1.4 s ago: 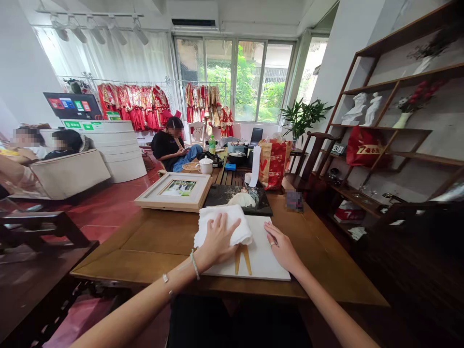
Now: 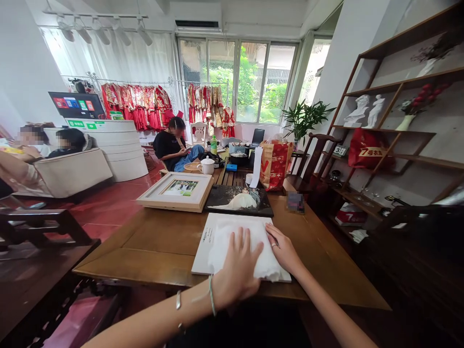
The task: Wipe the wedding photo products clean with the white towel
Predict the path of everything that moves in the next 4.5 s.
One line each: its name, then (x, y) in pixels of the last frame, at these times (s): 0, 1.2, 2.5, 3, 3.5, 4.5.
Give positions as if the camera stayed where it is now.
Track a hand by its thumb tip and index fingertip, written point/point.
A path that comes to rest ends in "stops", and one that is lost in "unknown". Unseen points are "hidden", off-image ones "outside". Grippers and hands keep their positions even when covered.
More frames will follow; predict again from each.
white towel: (243, 250) (252, 263) (243, 226) (220, 228) (219, 247) (208, 246)
left hand: (261, 283)/(262, 244) (282, 301)/(271, 255) (257, 243)/(259, 225) (231, 242)/(238, 224) (231, 274)/(241, 243) (213, 274)/(230, 244)

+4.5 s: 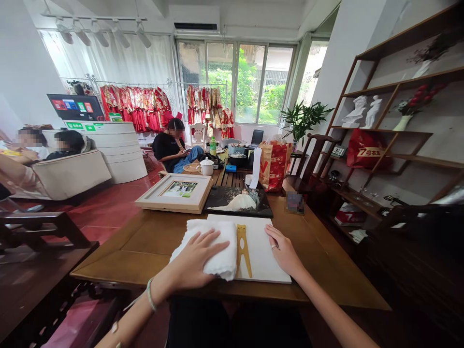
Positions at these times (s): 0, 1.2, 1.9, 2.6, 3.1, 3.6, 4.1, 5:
white towel: (207, 247) (219, 227) (221, 237) (246, 237) (252, 248) (252, 251) (247, 224) (209, 262)
left hand: (212, 275)/(229, 245) (230, 244)/(237, 224) (237, 255)/(240, 231) (267, 264)/(265, 235) (277, 279)/(272, 243) (272, 281)/(270, 245) (263, 243)/(266, 227) (220, 292)/(237, 260)

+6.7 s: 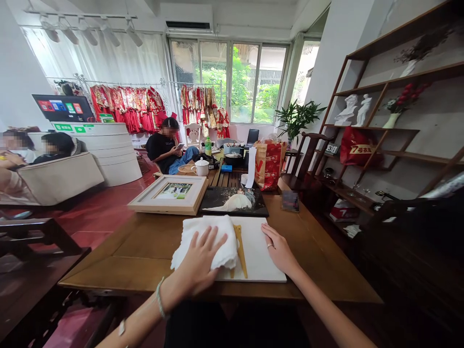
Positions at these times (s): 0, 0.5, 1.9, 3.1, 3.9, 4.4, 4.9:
white towel: (207, 243) (209, 237) (238, 253) (210, 232) (212, 225) (207, 260) (214, 225)
left hand: (217, 267)/(227, 238) (222, 254)/(229, 230) (259, 284)/(257, 245) (222, 250)/(229, 230) (224, 239)/(230, 223) (221, 290)/(232, 257) (229, 236)/(232, 225)

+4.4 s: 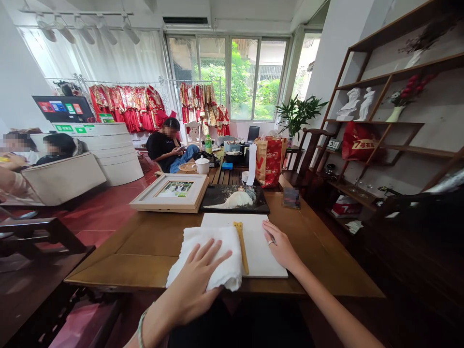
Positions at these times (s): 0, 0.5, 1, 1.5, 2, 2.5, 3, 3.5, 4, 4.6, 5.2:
white towel: (207, 256) (215, 222) (233, 248) (234, 240) (236, 243) (229, 236) (227, 254) (228, 227) (222, 253) (218, 222) (201, 262)
left hand: (222, 285)/(233, 253) (230, 232)/(233, 221) (252, 280)/(254, 243) (252, 263)/(254, 235) (253, 269)/(254, 239) (244, 258)/(247, 232) (242, 288)/(250, 249) (238, 245)/(246, 226) (229, 283)/(244, 249) (230, 236)/(236, 221) (213, 299)/(228, 258)
right hand: (266, 233)/(260, 224) (262, 232)/(256, 224) (258, 234)/(251, 223) (259, 233)/(252, 224) (259, 233)/(253, 223) (256, 238)/(250, 226) (257, 236)/(251, 225) stops

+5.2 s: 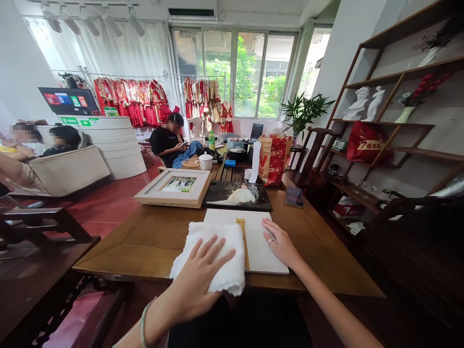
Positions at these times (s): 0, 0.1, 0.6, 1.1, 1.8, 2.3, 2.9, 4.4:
white towel: (211, 255) (211, 257) (214, 217) (201, 260) (207, 245) (219, 228) (224, 259) (237, 243)
left hand: (223, 290)/(237, 253) (223, 295)/(237, 255) (223, 228)/(228, 215) (209, 291)/(226, 255) (216, 270)/(229, 241) (231, 245)/(238, 226) (230, 294)/(246, 253) (256, 267)/(255, 239)

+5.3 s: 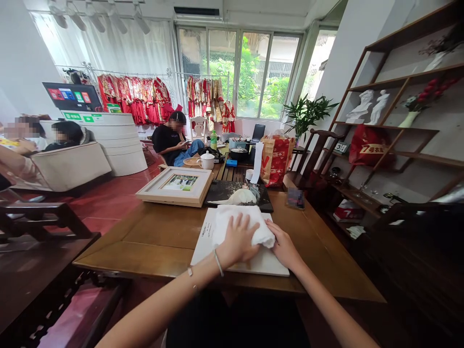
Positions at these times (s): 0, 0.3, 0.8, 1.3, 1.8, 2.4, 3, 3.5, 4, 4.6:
white towel: (242, 226) (241, 224) (243, 244) (239, 227) (239, 241) (236, 230) (235, 228) (226, 227) (226, 236) (220, 231)
left hand: (260, 245)/(260, 224) (259, 243)/(258, 223) (262, 274)/(266, 242) (254, 248)/(258, 225) (255, 268)/(262, 238) (250, 252)/(256, 229) (250, 249)/(255, 228) (237, 248)/(245, 226) (235, 259)/(247, 234) (229, 254)/(240, 230)

